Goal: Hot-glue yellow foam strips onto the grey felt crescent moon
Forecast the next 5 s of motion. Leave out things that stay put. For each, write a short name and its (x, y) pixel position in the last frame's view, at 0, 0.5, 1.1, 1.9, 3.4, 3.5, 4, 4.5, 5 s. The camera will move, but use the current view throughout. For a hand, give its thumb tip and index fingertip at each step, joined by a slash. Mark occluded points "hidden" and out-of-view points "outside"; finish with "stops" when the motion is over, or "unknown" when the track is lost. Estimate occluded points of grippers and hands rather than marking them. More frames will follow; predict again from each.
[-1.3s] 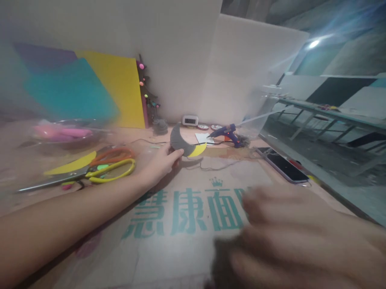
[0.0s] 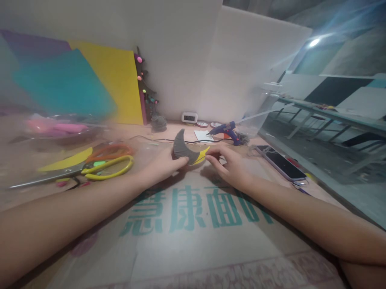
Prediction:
grey felt crescent moon with yellow tip: (185, 152) (184, 152) (186, 153) (187, 155) (188, 146) (189, 146) (192, 144) (191, 144) (188, 150)
left hand: (188, 160)/(187, 157) (186, 161)/(186, 160) (187, 158)/(186, 161) (186, 161)/(186, 161) (189, 153)/(185, 157) (189, 151)/(186, 156) (189, 155)/(186, 134) (187, 152)/(188, 147) (193, 154)/(192, 150)
right hand: (206, 157)/(206, 157) (211, 149)/(209, 150) (210, 151)/(207, 152) (208, 153)/(207, 155) (205, 158)/(208, 163) (207, 156)/(209, 161) (210, 150)/(212, 156) (209, 152)/(212, 159) (201, 168)/(205, 170)

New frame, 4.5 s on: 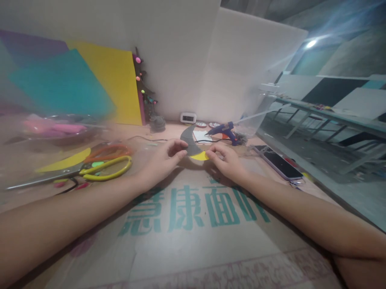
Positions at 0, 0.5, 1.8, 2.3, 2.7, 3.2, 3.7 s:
blue hot glue gun: (224, 128) (224, 128) (224, 128) (224, 128) (228, 124) (231, 119) (221, 127)
left hand: (186, 152)/(187, 147) (191, 154)/(190, 150) (184, 147)/(178, 158) stops
right hand: (207, 152)/(210, 159) (199, 168)/(204, 170) (198, 166)/(197, 168) (230, 128)/(235, 135) unknown

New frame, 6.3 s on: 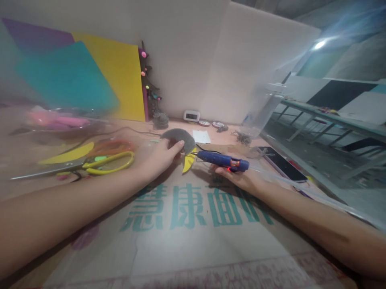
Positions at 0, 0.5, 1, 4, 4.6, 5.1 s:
right hand: (213, 168)/(214, 168) (214, 168)/(213, 160) (212, 168)/(218, 170) (213, 165)/(222, 168) (213, 162)/(222, 165) (215, 161)/(223, 165)

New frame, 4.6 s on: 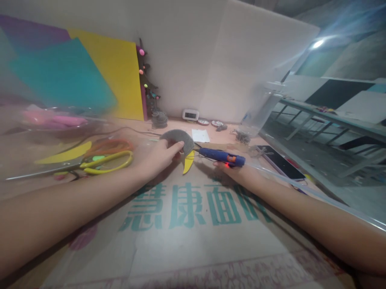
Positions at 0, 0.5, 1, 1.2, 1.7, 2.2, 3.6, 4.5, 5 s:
grey felt crescent moon with yellow tip: (186, 140) (186, 140) (186, 141) (187, 141) (188, 143) (188, 143) (190, 146) (191, 147) (192, 149)
blue hot glue gun: (221, 157) (223, 155) (229, 145) (240, 133) (219, 125) hidden (216, 127) stops
left hand: (184, 142)/(179, 151) (185, 143)/(180, 150) (184, 143)/(182, 150) (185, 143)/(182, 152) (188, 144)/(185, 150) (188, 145)/(185, 150) (188, 148)/(184, 157) (190, 150)/(184, 159) (192, 153)/(187, 159)
right hand: (212, 161)/(221, 164) (214, 160)/(222, 164) (222, 150)/(227, 160) (234, 138)/(228, 148) (216, 130)/(219, 132) unknown

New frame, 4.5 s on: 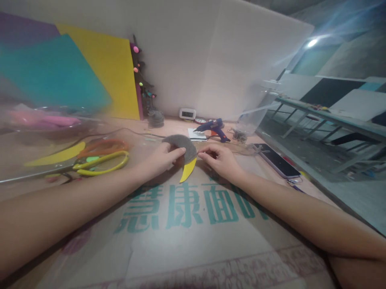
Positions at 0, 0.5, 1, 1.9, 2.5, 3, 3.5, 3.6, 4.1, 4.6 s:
left hand: (187, 149)/(181, 159) (188, 152)/(184, 159) (196, 167)/(185, 166) (193, 160)/(190, 161) (192, 155)/(186, 163) (190, 150)/(186, 158) (192, 155)/(183, 164) (192, 155)/(182, 163) (190, 152)/(178, 160) (192, 153)/(180, 162)
right hand: (200, 154)/(199, 157) (199, 155)/(197, 158) (198, 152)/(200, 158) (197, 154)/(199, 159) (197, 155)/(198, 161) (193, 161)/(195, 157) (193, 163)/(199, 165) (193, 163)/(199, 165) (200, 152)/(199, 159) (197, 155)/(197, 160)

